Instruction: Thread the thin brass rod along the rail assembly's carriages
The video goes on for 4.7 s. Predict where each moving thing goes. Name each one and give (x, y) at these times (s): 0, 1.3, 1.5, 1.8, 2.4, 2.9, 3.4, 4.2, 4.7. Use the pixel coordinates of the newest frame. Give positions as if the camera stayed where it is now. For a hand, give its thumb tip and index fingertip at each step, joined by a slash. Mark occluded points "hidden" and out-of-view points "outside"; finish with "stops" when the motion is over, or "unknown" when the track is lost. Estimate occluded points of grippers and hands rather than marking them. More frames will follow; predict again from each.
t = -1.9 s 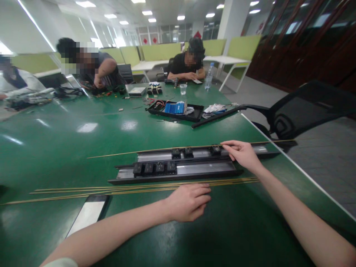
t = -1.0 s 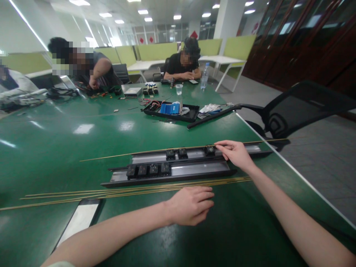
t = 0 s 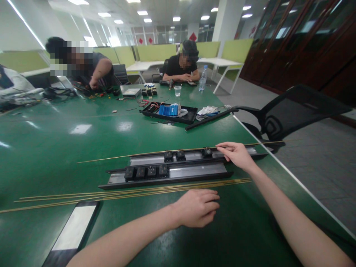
right hand: (217, 148)/(216, 148) (227, 148)/(227, 147) (229, 147)/(228, 147) (230, 147)/(230, 147) (235, 147)/(235, 146) (239, 147)/(240, 146) (245, 146)/(246, 145) (251, 146)/(252, 144) (251, 146)/(252, 144)

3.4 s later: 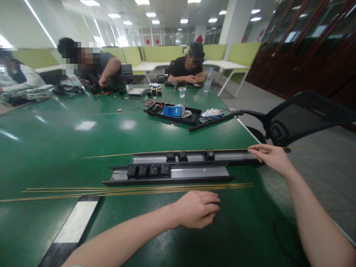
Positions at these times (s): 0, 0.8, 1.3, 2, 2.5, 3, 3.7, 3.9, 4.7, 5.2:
right hand: (248, 151)/(249, 150) (254, 151)/(256, 149) (254, 150)/(255, 149) (258, 151)/(259, 149) (262, 150)/(262, 147) (261, 146)/(262, 145) (217, 151)/(215, 150) (214, 150)/(213, 151) stops

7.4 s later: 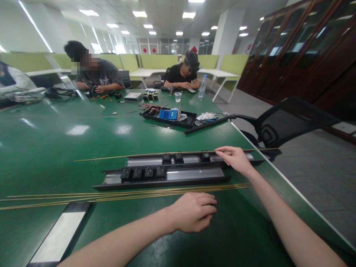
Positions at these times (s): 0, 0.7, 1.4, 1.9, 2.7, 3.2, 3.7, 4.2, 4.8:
right hand: (216, 152)/(215, 152) (220, 152)/(220, 153) (224, 151)/(223, 152) (227, 151)/(226, 152) (230, 151)/(229, 151) (233, 151)/(232, 151) (236, 151)/(235, 151) (238, 151)/(238, 151) (243, 150)/(243, 150)

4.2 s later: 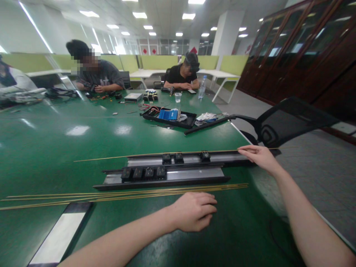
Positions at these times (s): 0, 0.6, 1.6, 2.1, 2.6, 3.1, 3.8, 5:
right hand: (238, 151)/(238, 151) (242, 150)/(242, 150) (249, 150)/(250, 150) (252, 151)/(252, 150) (254, 151)/(254, 150) (257, 150)/(257, 148) (261, 151)/(262, 148) (217, 152)/(215, 151)

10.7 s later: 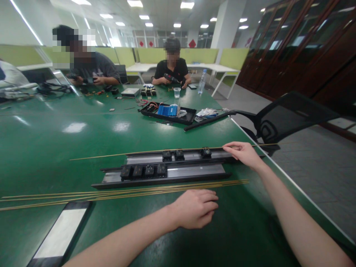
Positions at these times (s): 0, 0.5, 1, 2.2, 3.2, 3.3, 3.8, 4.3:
right hand: (224, 148)/(223, 149) (229, 147)/(228, 148) (233, 147)/(233, 147) (238, 147)/(237, 147) (245, 147)/(246, 146) (245, 147)/(246, 146) (247, 147)/(249, 146) (250, 147)/(251, 146)

